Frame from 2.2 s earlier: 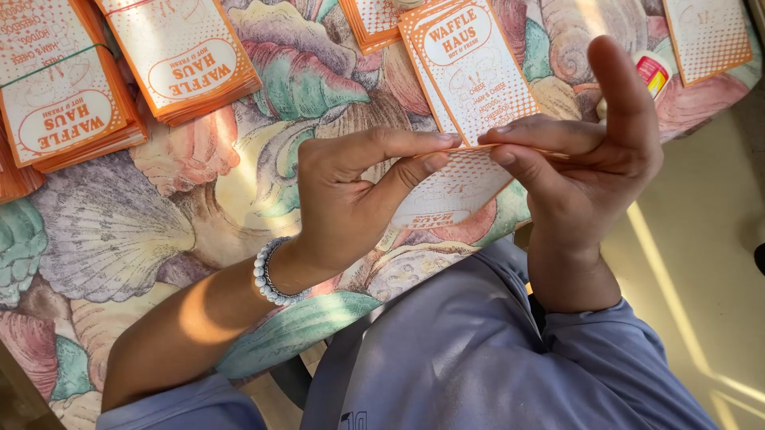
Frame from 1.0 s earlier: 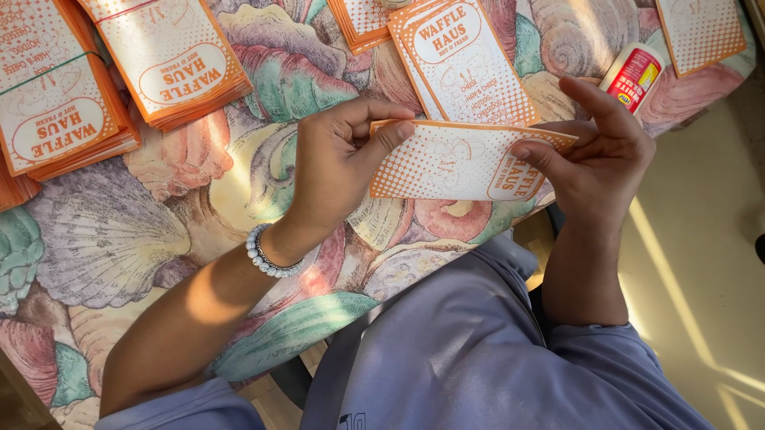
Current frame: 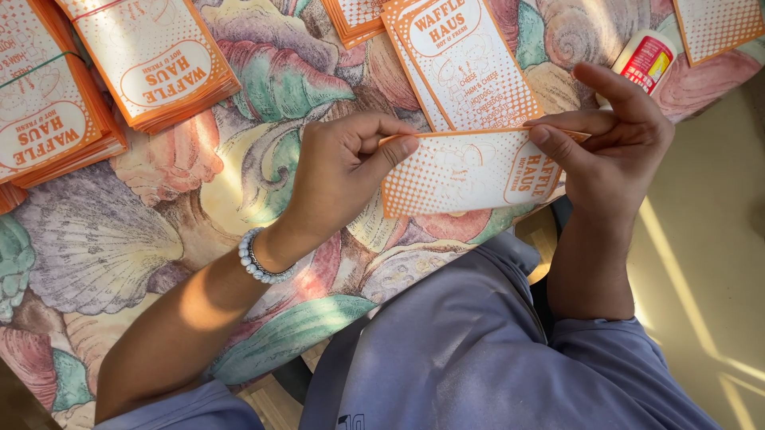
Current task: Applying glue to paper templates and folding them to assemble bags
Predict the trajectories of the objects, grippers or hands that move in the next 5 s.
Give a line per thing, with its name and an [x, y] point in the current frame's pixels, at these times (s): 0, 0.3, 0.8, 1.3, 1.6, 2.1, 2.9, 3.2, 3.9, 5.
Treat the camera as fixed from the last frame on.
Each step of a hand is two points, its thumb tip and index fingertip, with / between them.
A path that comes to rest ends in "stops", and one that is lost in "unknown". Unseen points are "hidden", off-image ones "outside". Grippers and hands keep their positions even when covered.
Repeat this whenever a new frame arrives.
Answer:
orange and white Waffle Haus paper bag: [476, 171] [494, 187] [471, 189] [517, 199] [684, 54] outside [727, 20] stops
orange and white Waffle Haus paper bag template: [460, 62] [460, 62] [460, 62] [460, 62] [460, 62] [460, 62] [495, 58] [478, 71] [511, 145] [527, 118]
left hand: [416, 140]/[416, 133] [439, 214]/[454, 177] [443, 224]/[443, 176] [477, 278]/[489, 225] [471, 254]/[477, 215] [450, 214]/[463, 185] [462, 186]/[474, 126] [507, 129]/[469, 19] [477, 116]/[503, 63] [485, 166]/[464, 141]
right hand: [532, 126]/[581, 68] [516, 141]/[528, 102] [489, 159]/[469, 148] [520, 230]/[588, 174] [757, 21]/outside outside/[717, 5] [521, 125]/[546, 78] [514, 141]/[516, 124] [529, 122]/[579, 90] [614, 42]/[659, 18]

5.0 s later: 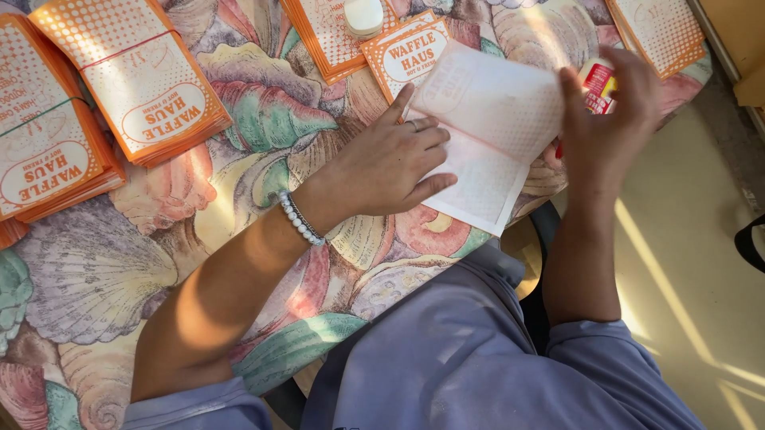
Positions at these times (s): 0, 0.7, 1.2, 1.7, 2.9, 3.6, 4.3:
orange and white Waffle Haus paper bag template: [480, 137] [473, 125] [469, 125] [462, 127] [452, 119] [449, 118] [442, 124]
white glue bottle with red nozzle: [596, 91] [657, 93] [640, 168] [503, 206] [537, 163] [541, 163] [611, 130]
left hand: [456, 183]/[437, 162] [447, 162]/[454, 122] [436, 189]/[474, 131] [434, 205]/[479, 130] [436, 212]/[486, 148] [437, 212]/[485, 146] [469, 203]/[487, 137]
right hand: [564, 70]/[597, 48] [648, 89]/[650, 80] [623, 164]/[641, 152] [475, 208]/[505, 190] [527, 161]/[555, 143] [537, 156]/[562, 142] [620, 120]/[631, 117]

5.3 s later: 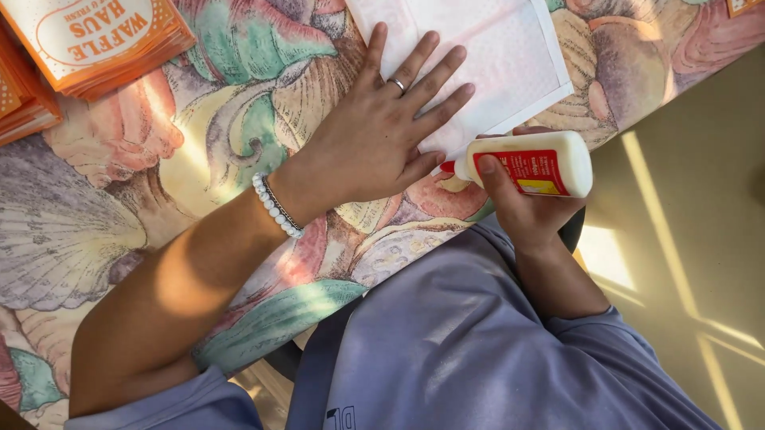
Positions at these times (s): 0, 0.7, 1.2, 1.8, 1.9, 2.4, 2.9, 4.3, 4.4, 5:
orange and white Waffle Haus paper bag template: [466, 42] [464, 49] [464, 46] [464, 44] [465, 45] [467, 43] [461, 42] [434, 197] [438, 176] [462, 117]
white glue bottle with red nozzle: [526, 166] [580, 140] [621, 114] [592, 129] [616, 123] [688, 77] [675, 37] [690, 15] stops
left hand: [450, 157]/[476, 86] [444, 156]/[473, 90] [444, 155]/[474, 88] [445, 156]/[475, 88] [445, 155]/[475, 87] [448, 155]/[475, 85] [442, 155]/[472, 87] [443, 135]/[449, 137] [433, 127]/[441, 126] [429, 88]/[434, 53]
right hand: [491, 153]/[528, 136] [544, 121]/[591, 102] [593, 98]/[619, 87] [580, 107]/[611, 101] [600, 100]/[626, 94] [663, 55]/[669, 81] [645, 37]/[690, 21] [460, 117]/[451, 118] [487, 89]/[488, 33] [478, 100]/outside

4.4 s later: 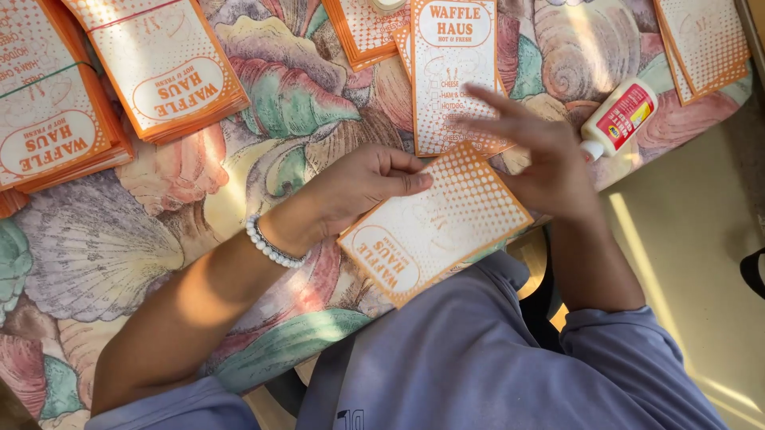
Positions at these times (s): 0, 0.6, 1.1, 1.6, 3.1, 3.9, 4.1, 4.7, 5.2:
orange and white Waffle Haus paper bag template: [435, 223] [453, 174] [452, 184] [451, 184] [441, 142] [461, 172] [462, 173] [475, 180] [456, 174]
left hand: [432, 183]/[438, 182] [429, 158]/[434, 132] [422, 153]/[427, 137] [416, 147]/[417, 139] [374, 114]/[368, 93] [409, 130]/[409, 125] [409, 133]/[409, 125] [409, 141]/[409, 119] [428, 201]/[445, 166]
right hand: [476, 157]/[476, 117] [468, 166]/[532, 80] [495, 155]/[593, 78] [501, 150]/[593, 72] [470, 197]/[511, 108] [528, 156]/[594, 92] [533, 151]/[605, 87] [529, 130]/[567, 73] [467, 147]/[452, 138]

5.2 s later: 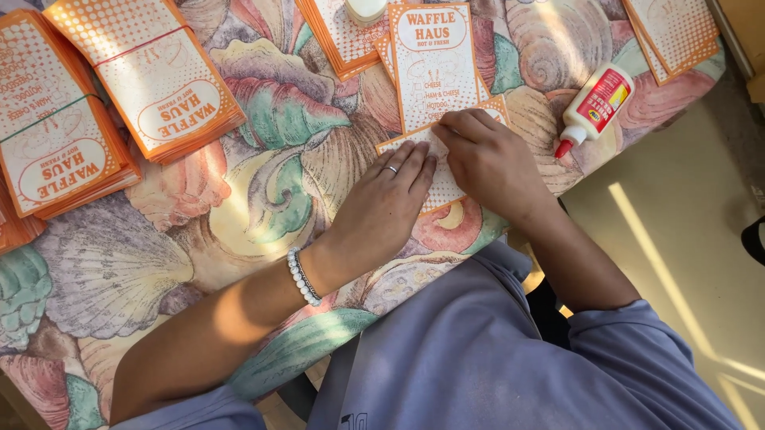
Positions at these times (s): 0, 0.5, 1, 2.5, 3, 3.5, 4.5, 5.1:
orange and white Waffle Haus paper bag template: [442, 161] [451, 162] [449, 155] outside outside outside hidden hidden
orange and white Waffle Haus paper bag template: [434, 64] [434, 64] [434, 64] [434, 64] [434, 64] [434, 64] [470, 107] [465, 134]
left hand: [421, 193]/[434, 159] [405, 186]/[414, 149] [447, 263]/[481, 222] [423, 183]/[433, 146] [420, 180]/[432, 144] [421, 181]/[434, 146] [438, 143]/[452, 123] [394, 197]/[411, 189]
right hand: [454, 139]/[439, 132] [510, 125]/[507, 104] [494, 200]/[509, 170] unknown

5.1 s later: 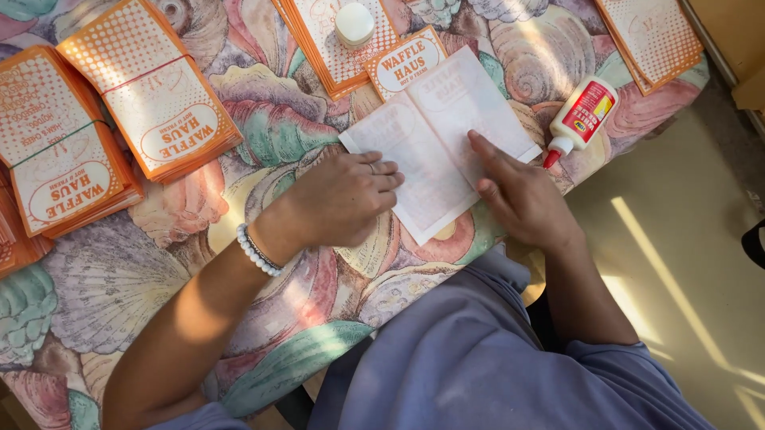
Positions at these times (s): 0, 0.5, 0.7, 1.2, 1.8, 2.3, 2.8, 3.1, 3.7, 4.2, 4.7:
orange and white Waffle Haus paper bag template: [440, 143] [444, 148] [449, 144] [462, 128] [459, 129] [459, 129] [457, 128] [457, 129] [458, 129] [460, 129] [434, 161]
white glue bottle with red nozzle: [583, 116] [576, 118] [612, 117] [527, 183] [506, 216] [554, 184] [554, 182] [517, 214] [563, 179] [564, 178] [656, 170]
left hand: [381, 205]/[398, 198] [441, 214]/[467, 176] [441, 214]/[468, 172] [437, 220]/[474, 161] [432, 222]/[474, 164] [427, 221]/[474, 165] [428, 221]/[474, 163] [431, 220]/[474, 164] [429, 220]/[476, 162] [430, 220]/[476, 162] [444, 217]/[472, 176]
right hand: [480, 185]/[471, 132] [573, 99]/[620, 75] [615, 99]/[619, 98] [509, 181]/[555, 159] [468, 218]/[496, 213] [516, 180]/[550, 168] [517, 180]/[544, 192] [486, 207]/[515, 207] [530, 172]/[553, 180] [536, 168]/[556, 166] [628, 163]/[643, 154]

